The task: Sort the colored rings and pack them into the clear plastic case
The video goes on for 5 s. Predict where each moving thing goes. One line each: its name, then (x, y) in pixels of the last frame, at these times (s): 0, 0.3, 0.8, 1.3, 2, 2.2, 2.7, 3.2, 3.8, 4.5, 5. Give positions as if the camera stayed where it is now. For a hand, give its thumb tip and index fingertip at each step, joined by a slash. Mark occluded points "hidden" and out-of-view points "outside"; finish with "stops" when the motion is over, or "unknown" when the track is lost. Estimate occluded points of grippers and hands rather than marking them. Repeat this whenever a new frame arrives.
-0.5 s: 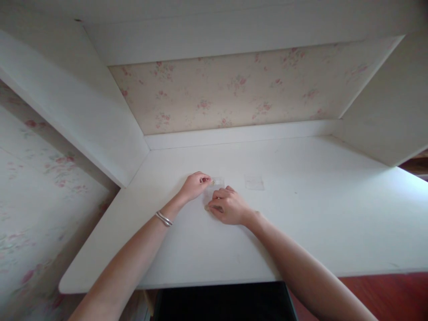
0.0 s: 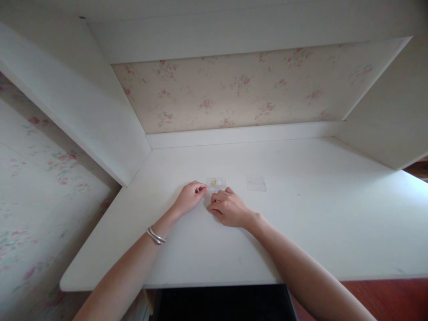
yellow ring: hidden (207, 208) (212, 179) hidden hidden hidden hidden hidden hidden hidden hidden
green ring: (215, 206) (215, 206) (215, 206) (215, 206) (215, 206) (215, 206) (215, 206) (217, 205) (215, 207) (211, 192) (212, 191)
left hand: (207, 188)/(209, 190) (203, 196)/(206, 198) (205, 210)/(208, 212) (206, 211)/(207, 214) (212, 180)/(213, 182) (208, 185)/(210, 186) (211, 204)/(214, 207) (214, 207)/(215, 209) (213, 203)/(214, 207) (208, 188)/(211, 190) (207, 191)/(210, 192)
right hand: (212, 210)/(211, 213) (213, 206)/(209, 209) (214, 179)/(212, 181) (223, 186)/(220, 189) (220, 206)/(219, 210) (219, 206)/(219, 210) (220, 191)/(218, 191) (224, 189)/(221, 188) (225, 190)/(222, 190) (217, 209)/(216, 213) (217, 209)/(216, 213)

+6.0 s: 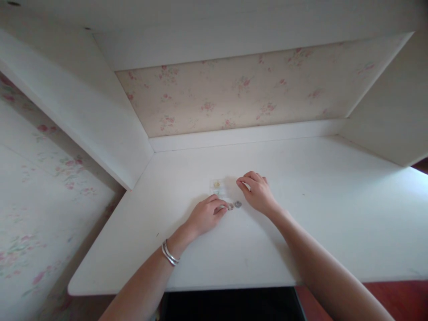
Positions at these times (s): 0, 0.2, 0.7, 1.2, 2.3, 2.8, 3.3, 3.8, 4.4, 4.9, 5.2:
left hand: (226, 208)/(229, 208) (230, 210)/(233, 208) (228, 209)/(231, 208) (223, 200)/(225, 199) (219, 199)/(222, 199) (223, 209)/(224, 207) (224, 207)/(228, 203) (224, 206)/(225, 206) (225, 204)/(226, 205) (225, 202)/(226, 204) (224, 201)/(226, 197)
right hand: (239, 183)/(238, 183) (236, 187)/(234, 187) (235, 189)/(232, 189) (236, 204)/(234, 205) (233, 205)/(229, 208) (232, 202)/(230, 204) (231, 205)/(228, 207) (231, 204)/(228, 207) stops

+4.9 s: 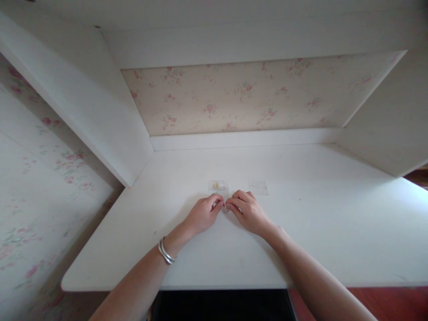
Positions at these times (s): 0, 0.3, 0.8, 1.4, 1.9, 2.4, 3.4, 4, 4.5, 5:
pink ring: (226, 209) (226, 209) (226, 209) (226, 209) hidden hidden (225, 213) (225, 211) (226, 212) (227, 196)
left hand: (224, 203)/(225, 205) (222, 201)/(225, 198) (215, 195)/(217, 192) (218, 186)/(221, 184) (224, 180)/(226, 177) (212, 194)/(215, 193) (225, 212)/(226, 215) (225, 192)/(226, 194) (221, 180)/(222, 182) (217, 196)/(220, 198)
right hand: (230, 205)/(227, 207) (230, 203)/(227, 205) (228, 182)/(226, 182) (242, 184)/(238, 186) (232, 213)/(228, 214) (231, 209)/(230, 215) (228, 182)/(225, 184) (235, 208)/(232, 212) (229, 212)/(233, 217) (229, 197)/(227, 199)

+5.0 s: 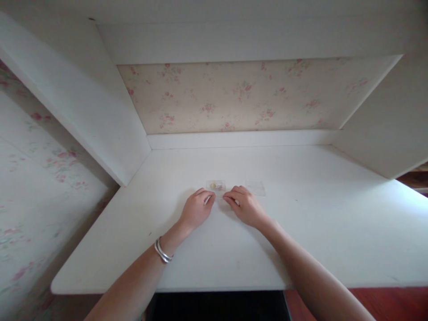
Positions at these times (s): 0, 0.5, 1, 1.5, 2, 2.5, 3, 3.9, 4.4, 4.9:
pink ring: (223, 197) (219, 186) hidden hidden hidden hidden hidden hidden hidden hidden
left hand: (214, 197)/(216, 198) (220, 203)/(223, 205) (233, 212)/(236, 207) (233, 211)/(235, 210) (230, 205)/(232, 204) (225, 195)/(226, 194) (230, 199)/(231, 199) (226, 207)/(229, 208) (230, 211)/(233, 213) (234, 212)/(234, 212)
right hand: (226, 198)/(224, 200) (230, 181)/(227, 182) (242, 194)/(239, 197) (238, 197)/(235, 202) (239, 198)/(235, 201) (236, 208)/(233, 209) (236, 202)/(234, 206) (235, 188)/(231, 187) (233, 188)/(226, 185) (241, 190)/(235, 190)

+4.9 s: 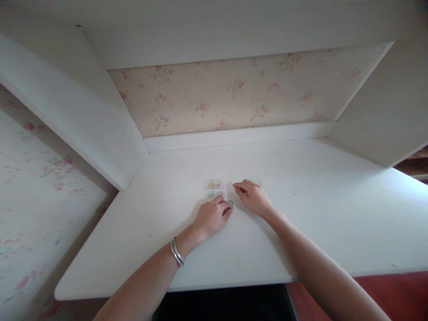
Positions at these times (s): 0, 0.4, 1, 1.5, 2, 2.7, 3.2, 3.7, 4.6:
clear plastic lid: (257, 183) (257, 183) (257, 183) (257, 183) (257, 183) (257, 183) (257, 183) (257, 183) (247, 183)
gray ring: (231, 203) (231, 203) (231, 203) (231, 203) (231, 204) (232, 206) (221, 193) (219, 194) (222, 197)
left hand: (231, 209)/(232, 210) (228, 208)/(229, 208) (226, 208)/(226, 209) (219, 192)/(219, 193) (227, 209)/(229, 211) (232, 206)/(234, 209) (220, 191)/(220, 191) (206, 186)/(208, 185) (212, 196)/(213, 188)
right hand: (238, 188)/(233, 188) (236, 199)/(231, 199) (235, 203)/(231, 205) (235, 196)/(231, 197) (225, 190)/(221, 190) (238, 187)/(235, 188) (235, 206)/(231, 210) (233, 199)/(231, 203) (244, 189)/(246, 184)

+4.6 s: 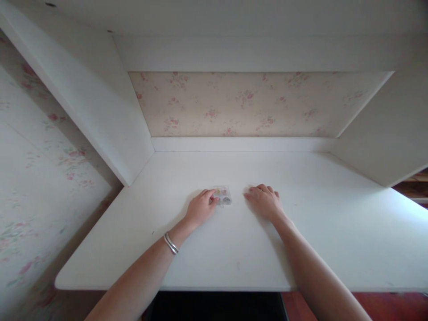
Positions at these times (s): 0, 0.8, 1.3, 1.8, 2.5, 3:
clear plastic lid: (251, 189) (229, 193) (225, 195) (222, 197) stops
left hand: (217, 199)/(218, 192) (226, 208)/(215, 185) (225, 209)/(217, 187) unknown
right hand: (248, 195)/(250, 191) (241, 189)/(237, 188) (236, 196)/(232, 192) (234, 199)/(229, 195) (233, 200)/(227, 197) (233, 200)/(227, 199)

